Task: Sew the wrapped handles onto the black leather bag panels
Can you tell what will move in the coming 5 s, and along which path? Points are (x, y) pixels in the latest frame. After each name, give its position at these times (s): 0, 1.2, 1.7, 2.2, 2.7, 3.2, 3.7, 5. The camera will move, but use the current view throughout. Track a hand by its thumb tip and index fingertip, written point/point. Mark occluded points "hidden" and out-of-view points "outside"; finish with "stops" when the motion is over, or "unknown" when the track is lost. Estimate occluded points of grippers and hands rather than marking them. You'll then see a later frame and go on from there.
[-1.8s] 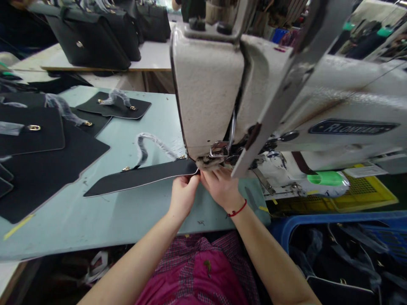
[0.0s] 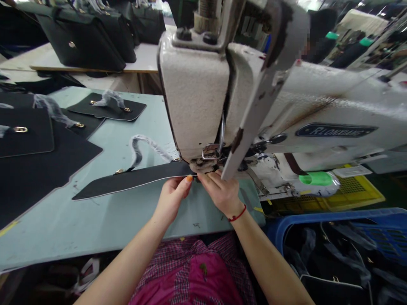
black leather panel with wrapped handle: (139, 178) (136, 173) (136, 175) (137, 178) (139, 180) (137, 179) (136, 177) (144, 217)
left hand: (191, 177)/(190, 186) (191, 176)/(188, 180) (191, 174)/(184, 185) (194, 173)/(190, 183) (194, 175)/(195, 180) (195, 174)/(193, 179) (193, 171)/(193, 175) unknown
right hand: (202, 180)/(198, 175) (196, 176)/(189, 188) (197, 176)/(192, 191) (202, 186)/(194, 189) (203, 188)/(199, 175) (202, 189)/(199, 175) (198, 201)/(194, 189) (189, 174)/(181, 192)

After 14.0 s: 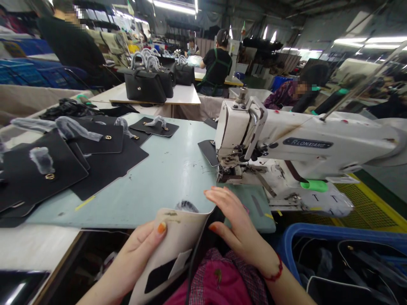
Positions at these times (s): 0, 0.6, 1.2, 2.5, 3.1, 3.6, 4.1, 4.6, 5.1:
black leather panel with wrapped handle: (175, 252) (196, 239) (193, 233) (195, 235) (191, 245) (174, 201) (184, 216) (205, 163) (205, 171)
right hand: (213, 226)/(205, 206) (213, 216)/(206, 208) (199, 221)/(190, 217) (187, 219)/(186, 227) (198, 209)/(197, 218) (212, 215)/(195, 214) (194, 229)/(197, 243) (216, 178)/(212, 190) (218, 174)/(210, 185)

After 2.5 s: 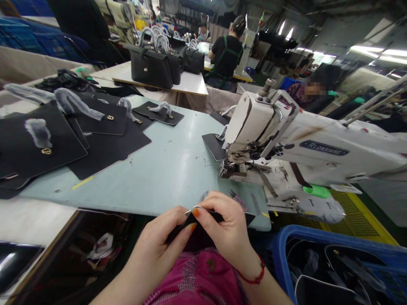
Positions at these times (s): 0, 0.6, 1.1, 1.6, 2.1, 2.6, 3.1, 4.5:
black leather panel with wrapped handle: (202, 227) (195, 236) (181, 191) (187, 206) (211, 157) (210, 165) (210, 166) (207, 162)
left hand: (190, 225)/(188, 235) (177, 214)/(179, 218) (173, 226)/(180, 224) unknown
right hand: (196, 211)/(194, 218) (206, 202)/(202, 211) (218, 209)/(199, 206) (197, 220)/(199, 234) (221, 173)/(216, 185) (223, 169)/(214, 179) (223, 169)/(215, 180) (219, 167)/(211, 177)

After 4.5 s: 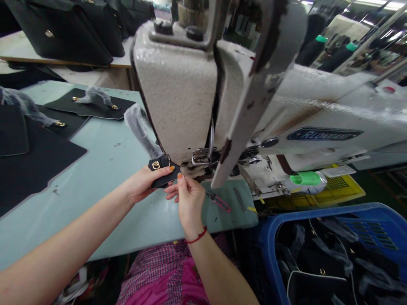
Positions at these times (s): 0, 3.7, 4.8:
black leather panel with wrapped handle: (164, 169) (141, 194) (142, 198)
left hand: (174, 172)/(173, 172) (134, 282)/(148, 242) (165, 203)/(168, 193)
right hand: (181, 175)/(172, 190) (201, 189)/(196, 196) (189, 188)/(200, 204)

